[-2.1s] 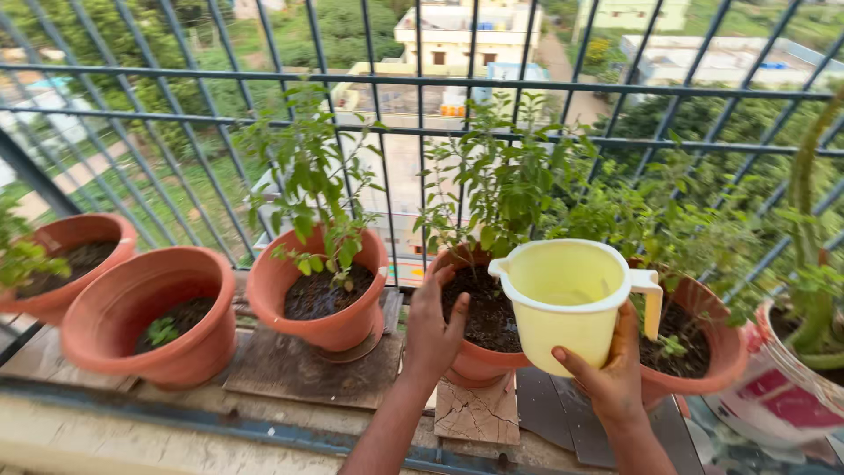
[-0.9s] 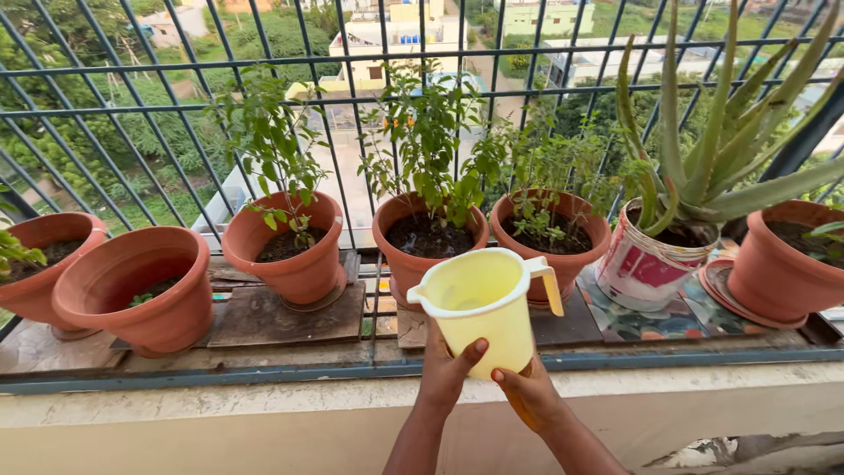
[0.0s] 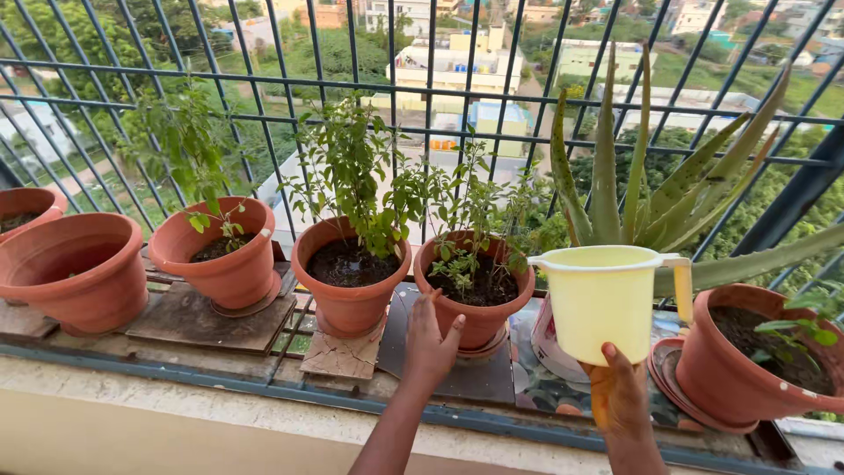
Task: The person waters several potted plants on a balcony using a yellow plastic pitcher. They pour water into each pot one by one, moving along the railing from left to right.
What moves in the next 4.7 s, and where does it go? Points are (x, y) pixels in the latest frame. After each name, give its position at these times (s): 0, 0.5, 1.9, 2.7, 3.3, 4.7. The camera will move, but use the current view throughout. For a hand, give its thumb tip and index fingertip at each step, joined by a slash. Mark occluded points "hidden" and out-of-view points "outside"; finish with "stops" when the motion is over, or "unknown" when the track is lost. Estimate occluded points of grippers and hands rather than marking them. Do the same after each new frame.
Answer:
yellow plastic pitcher: (601, 303) (582, 301) (529, 279) (516, 278) (495, 251) (530, 275)
left hand: (461, 315)/(436, 290) (452, 307)/(433, 285) (416, 281)/(413, 252) stops
right hand: (607, 345)/(614, 313) (595, 346)/(599, 312) (521, 313)/(561, 281) (511, 315)/(551, 278) (484, 285)/(528, 252) (514, 309)/(564, 274)

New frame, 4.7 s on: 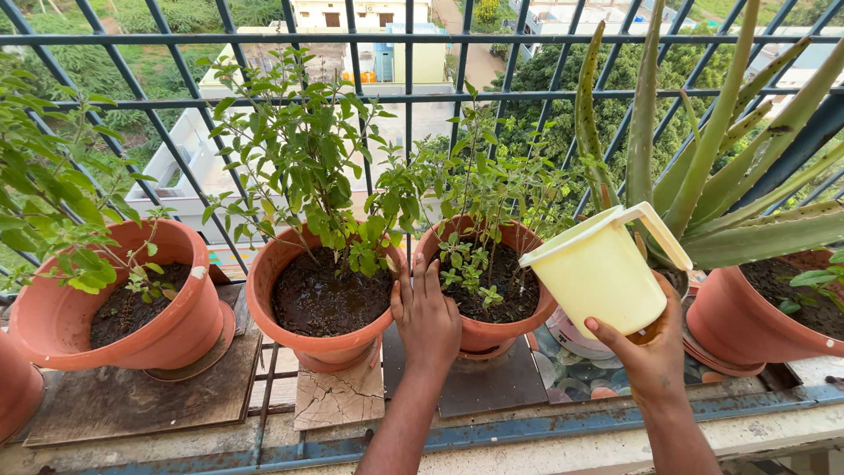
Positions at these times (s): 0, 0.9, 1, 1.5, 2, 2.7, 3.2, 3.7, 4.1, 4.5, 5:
yellow plastic pitcher: (599, 277) (534, 246) (541, 243) (585, 253) (707, 299) outside outside outside outside outside outside
left hand: (442, 299)/(430, 263) (445, 300)/(432, 264) (445, 301)/(434, 264) (444, 300)/(433, 265) (447, 291)/(430, 259) (497, 322)/(563, 293) (831, 432)/(816, 351) outside/(825, 326) outside (839, 324)/(808, 288) (789, 298)/(756, 260)
right hand: (591, 324)/(639, 270) (531, 295)/(577, 239) (537, 288)/(587, 233) (589, 297)/(617, 260) (728, 362)/(707, 311) outside outside outside outside outside outside

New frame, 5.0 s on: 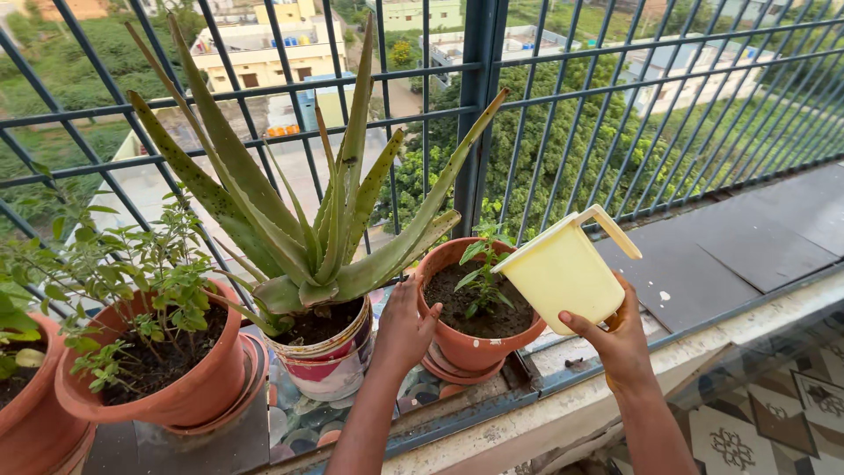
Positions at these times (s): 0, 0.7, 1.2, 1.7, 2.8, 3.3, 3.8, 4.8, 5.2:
yellow plastic pitcher: (561, 274) (545, 252) (574, 255) (579, 269) (472, 309) (394, 319) (372, 317) (397, 320) (439, 319)
left hand: (437, 306)/(414, 275) (441, 305)/(425, 265) (444, 306)/(423, 266) (441, 307)/(423, 269) (286, 324)/(247, 313) (299, 335)/(264, 308) stops
right hand: (565, 317)/(605, 270) (557, 292)/(576, 240) (586, 296)/(611, 246) (589, 315)/(622, 261) (502, 364)/(496, 316) (403, 374)/(434, 304) (372, 369)/(409, 300) (398, 374)/(433, 313) (444, 376)/(467, 323)

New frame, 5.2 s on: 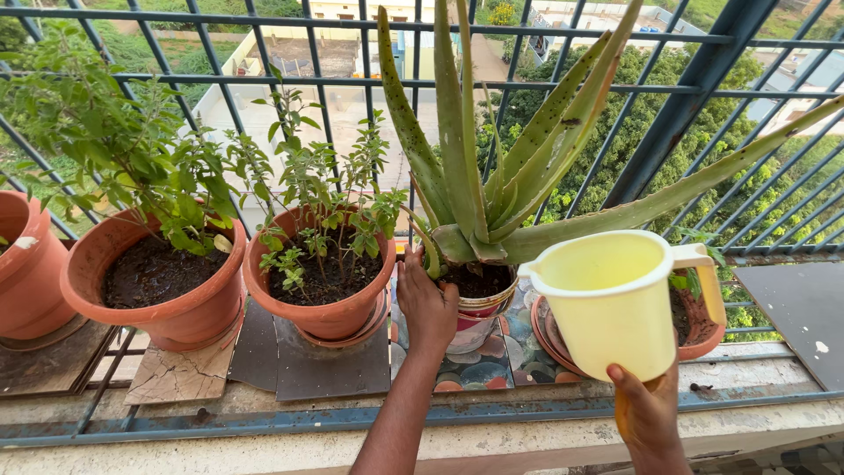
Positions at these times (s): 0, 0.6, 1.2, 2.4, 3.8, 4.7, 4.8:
yellow plastic pitcher: (611, 303) (775, 328) (793, 293) (674, 322) outside outside outside
left hand: (446, 285)/(415, 251) (546, 318)/(532, 282) (636, 315)/(626, 287) (780, 416)/(711, 325) outside outside outside
right hand: (612, 362)/(641, 314) (764, 380)/(797, 358) (774, 342)/outside (708, 346)/(633, 317) outside outside outside

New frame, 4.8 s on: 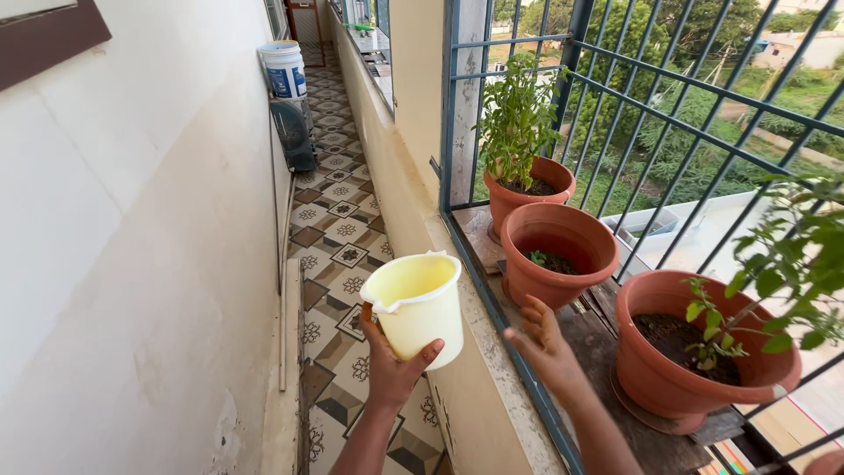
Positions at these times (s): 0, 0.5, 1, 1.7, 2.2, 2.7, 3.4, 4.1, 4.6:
yellow plastic pitcher: (418, 310) (416, 222) (481, 210) (618, 139) (602, 144) (586, 168) (574, 165) (580, 157) (568, 142)
left hand: (437, 341)/(376, 295) (420, 245)/(394, 211) (454, 218)/(454, 182) (514, 177)/(528, 166) (513, 168)/(520, 158) (509, 172)/(522, 155) stops
right hand: (507, 329)/(529, 297) (446, 263)/(470, 244) (480, 256)/(500, 242) (603, 161)/(619, 152) (594, 159)/(608, 158) (574, 183)/(610, 176) (556, 181)/(603, 167) (562, 172)/(609, 160) (548, 157)/(598, 144)

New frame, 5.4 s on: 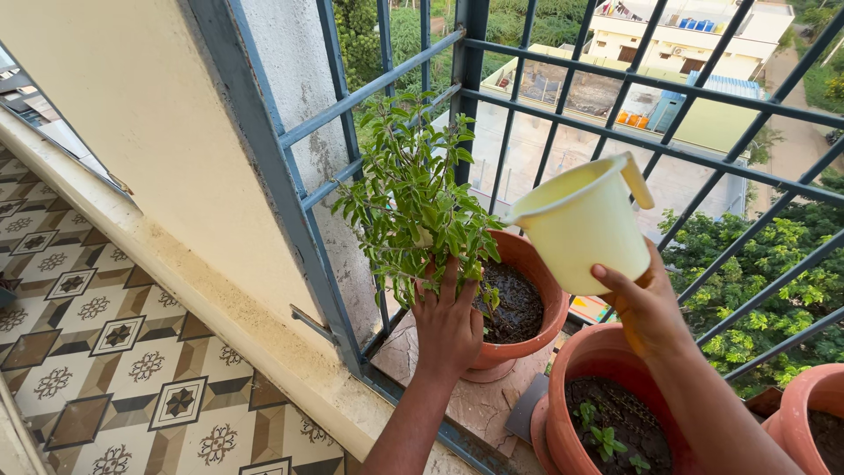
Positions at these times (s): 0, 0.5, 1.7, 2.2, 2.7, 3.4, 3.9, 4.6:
yellow plastic pitcher: (583, 226) (644, 294) (719, 446) outside outside (804, 441) (720, 395) (730, 430)
left hand: (469, 307)/(475, 271) (472, 311)/(479, 278) outside/(610, 404) outside outside (582, 436)/(573, 386) (574, 438)/(576, 387) (573, 439)/(576, 386)
right hand: (600, 269)/(616, 228) (673, 338)/(655, 300) outside/(757, 459) outside outside outside/(828, 445) (798, 460)/(754, 404) outside/(808, 416)

